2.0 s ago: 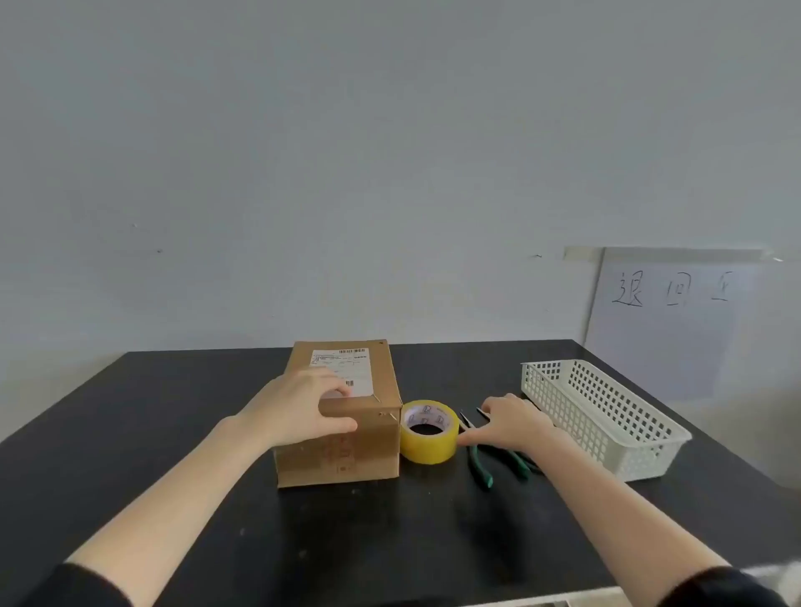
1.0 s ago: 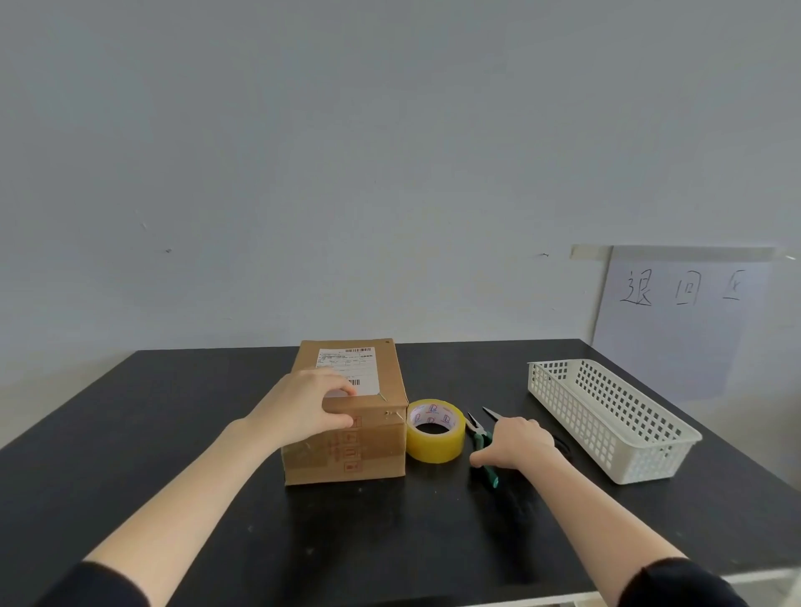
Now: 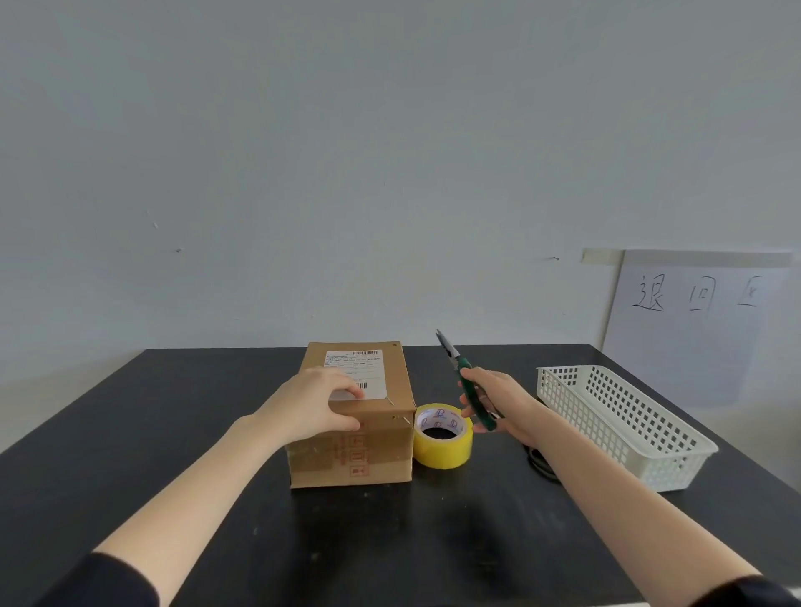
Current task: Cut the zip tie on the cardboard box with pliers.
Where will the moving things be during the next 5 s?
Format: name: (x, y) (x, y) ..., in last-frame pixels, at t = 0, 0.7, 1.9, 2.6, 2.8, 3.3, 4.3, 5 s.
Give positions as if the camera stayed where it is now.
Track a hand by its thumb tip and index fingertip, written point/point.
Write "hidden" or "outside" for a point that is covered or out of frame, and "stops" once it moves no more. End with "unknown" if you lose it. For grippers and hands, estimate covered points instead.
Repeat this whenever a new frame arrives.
green-handled pliers: (464, 370) (441, 393) (435, 402) (445, 406) (446, 401) (435, 391) stops
right hand: (461, 373)/(457, 389) (446, 407)/(441, 391) (440, 413)/(438, 403) (444, 417)/(444, 413) (450, 416)/(447, 405) (447, 403)/(439, 388) (442, 409)/(434, 402) (444, 407)/(439, 398)

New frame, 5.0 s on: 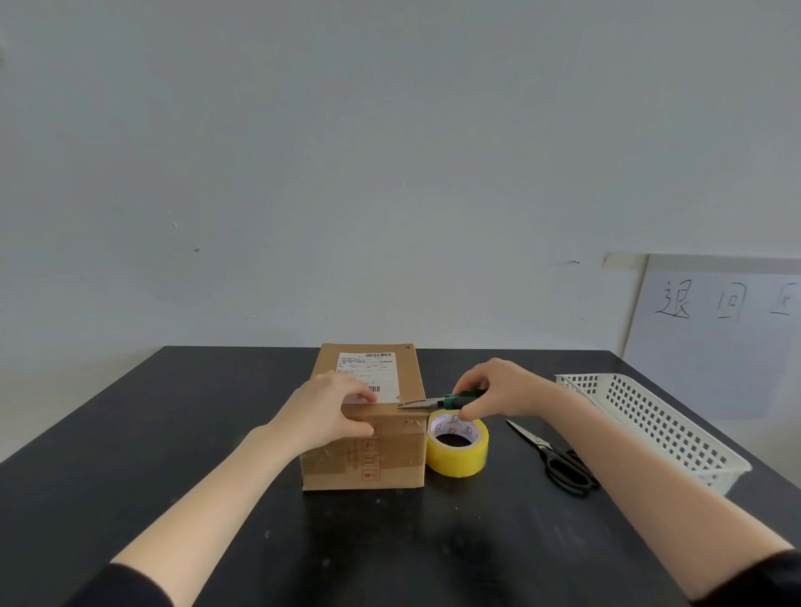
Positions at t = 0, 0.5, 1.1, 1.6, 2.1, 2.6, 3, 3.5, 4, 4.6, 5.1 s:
green-handled pliers: (448, 402) (446, 396) (426, 385) (437, 383) (510, 371) (628, 390) (684, 420) (683, 434) (680, 419) (552, 365) (432, 371)
thin metal pin: (416, 422) (410, 417) (386, 389) (398, 385) (470, 369) (585, 380) (646, 411) hidden hidden hidden hidden
left hand: (377, 423)/(379, 394) (377, 423)/(378, 394) (376, 423)/(377, 393) (384, 409)/(380, 395) (440, 378)/(439, 376) (539, 391)/(538, 391) (593, 418)/(590, 419) (594, 437)/(593, 436) (585, 427)/(584, 428) (474, 379)/(474, 375) (361, 366)/(363, 368)
right hand: (459, 415)/(454, 405) (456, 404)/(449, 398) (434, 395)/(427, 392) (447, 393)/(442, 390) (519, 383)/(514, 381) (640, 404)/(640, 407) (696, 433)/(703, 438) (701, 449)/(711, 449) (690, 431)/(694, 429) (555, 378)/(552, 367) (437, 386)/(434, 366)

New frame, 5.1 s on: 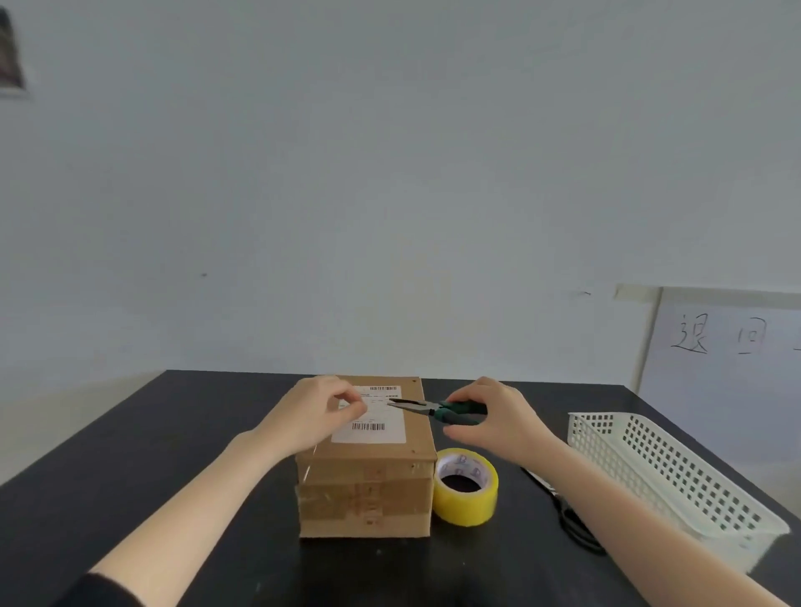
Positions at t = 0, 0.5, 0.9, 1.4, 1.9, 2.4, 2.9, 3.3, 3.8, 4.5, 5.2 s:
green-handled pliers: (439, 411) (389, 439) (374, 443) (365, 441) (366, 441) (366, 436) (371, 412) (399, 387) (503, 379) (614, 406) (678, 442)
thin metal pin: (308, 469) (308, 469) (308, 469) (308, 469) (308, 469) (311, 460) (322, 414) (359, 371) (462, 363) (567, 388) (629, 428)
left hand: (365, 403)/(367, 404) (325, 413)/(340, 417) (323, 419)/(332, 414) (321, 420)/(331, 415) (322, 421)/(331, 414) (324, 421)/(333, 413) (326, 420)/(335, 413) (353, 410)/(360, 400) (456, 407)/(459, 387) (467, 434)/(476, 416) (472, 434)/(479, 417)
right hand: (444, 427)/(442, 405) (391, 451)/(388, 428) (376, 453)/(373, 428) (366, 449)/(365, 430) (365, 447)/(364, 436) (367, 441)/(368, 426) (374, 420)/(371, 413) (404, 399)/(402, 391) (505, 393)/(506, 392) (614, 418)/(616, 416) (682, 455)/(688, 461)

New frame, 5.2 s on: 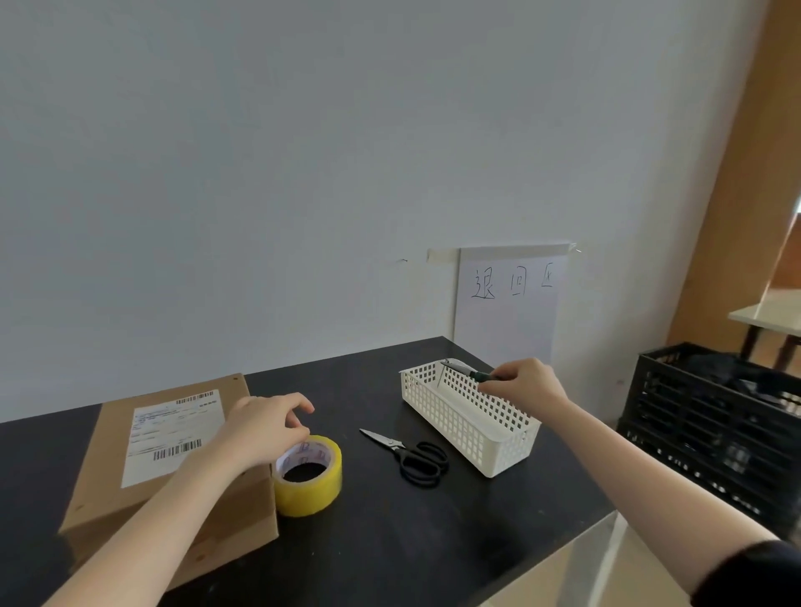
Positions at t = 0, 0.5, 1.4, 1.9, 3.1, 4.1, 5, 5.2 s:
green-handled pliers: (477, 375) (501, 388) (497, 402) (452, 364) (299, 371) (277, 378) (278, 387) (280, 386)
thin metal pin: (442, 374) (472, 391) hidden hidden hidden hidden hidden hidden
left hand: (308, 420)/(314, 400) (307, 419)/(313, 403) (307, 418)/(311, 409) (300, 408)/(308, 402) (232, 408)/(221, 388) stops
right hand: (480, 385)/(484, 388) (510, 398)/(519, 402) (508, 411)/(520, 409) (456, 376)/(461, 370) (298, 380)/(306, 366) (277, 383)/(283, 369) (274, 393)/(283, 380) (276, 392)/(286, 378)

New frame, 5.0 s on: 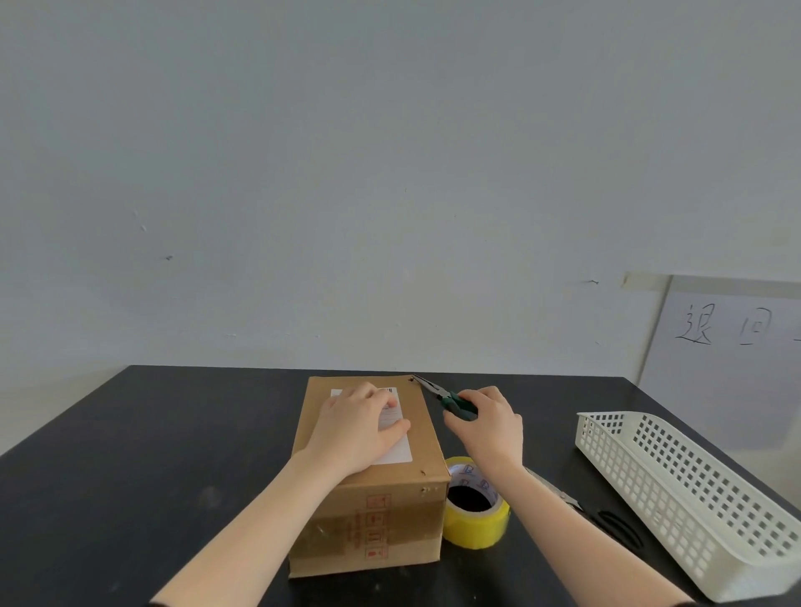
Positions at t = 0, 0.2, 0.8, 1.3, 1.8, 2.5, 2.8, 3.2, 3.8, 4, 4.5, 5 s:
green-handled pliers: (449, 400) (452, 400) (479, 406) (492, 412) (485, 419) (475, 431) (464, 436) (457, 440) (443, 447) (440, 442) (434, 438) (435, 448)
cardboard box: (368, 476) (368, 476) (368, 476) (356, 473) (331, 475) (329, 454) (321, 454) stops
left hand: (408, 414)/(399, 394) (409, 415)/(400, 395) (424, 407)/(400, 394) (438, 435)/(402, 396) (383, 459)/(387, 403) (299, 442)/(367, 416) (290, 446)/(352, 418) (343, 412)/(349, 393) (346, 417)/(348, 399) stops
right hand: (446, 406)/(454, 394) (448, 406)/(458, 393) (473, 418)/(483, 406) (487, 425)/(497, 410) (483, 432)/(489, 414) (473, 447)/(476, 422) (465, 453)/(466, 429) (457, 457)/(456, 431) (446, 464)/(440, 436) (445, 458)/(438, 434) (437, 452)/(432, 435) (437, 462)/(431, 445)

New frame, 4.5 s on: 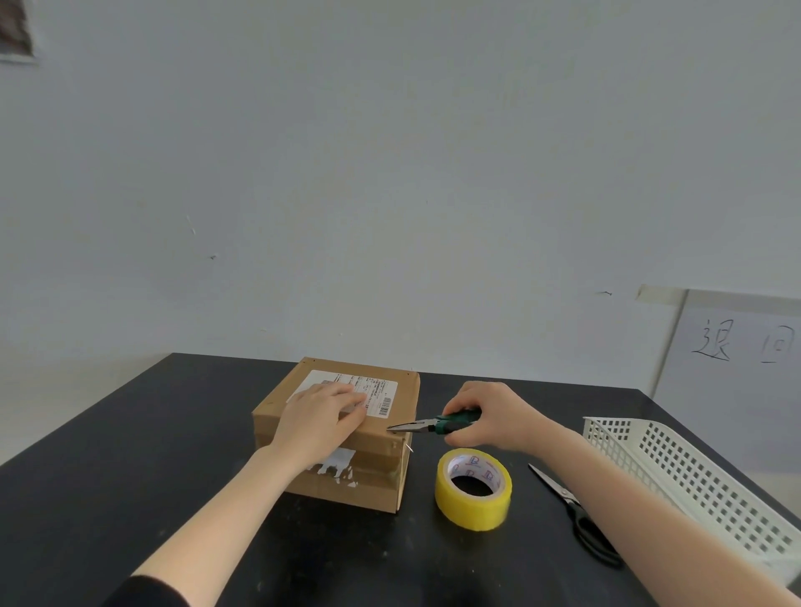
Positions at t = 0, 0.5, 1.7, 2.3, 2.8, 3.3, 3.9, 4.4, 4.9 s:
green-handled pliers: (441, 424) (441, 433) (441, 420) (441, 400) (482, 399) (566, 411) (690, 457) (755, 505) (757, 526)
thin metal pin: (405, 444) (404, 443) (393, 434) (390, 407) (438, 397) (532, 399) (661, 438) (733, 495) hidden
left hand: (364, 403)/(364, 387) (363, 404)/(366, 390) (364, 403)/(364, 388) (364, 403)/(366, 389) (376, 400)/(380, 390) (459, 403)/(467, 396) (537, 445)/(546, 443) (584, 489)/(593, 489) (571, 514)/(582, 515)
right hand: (443, 436)/(440, 422) (442, 446)/(438, 431) (442, 431)/(438, 418) (443, 412)/(439, 401) (483, 413)/(482, 402) (567, 424)/(565, 414) (692, 472)/(692, 468) (772, 529)/(774, 531) (782, 552)/outside

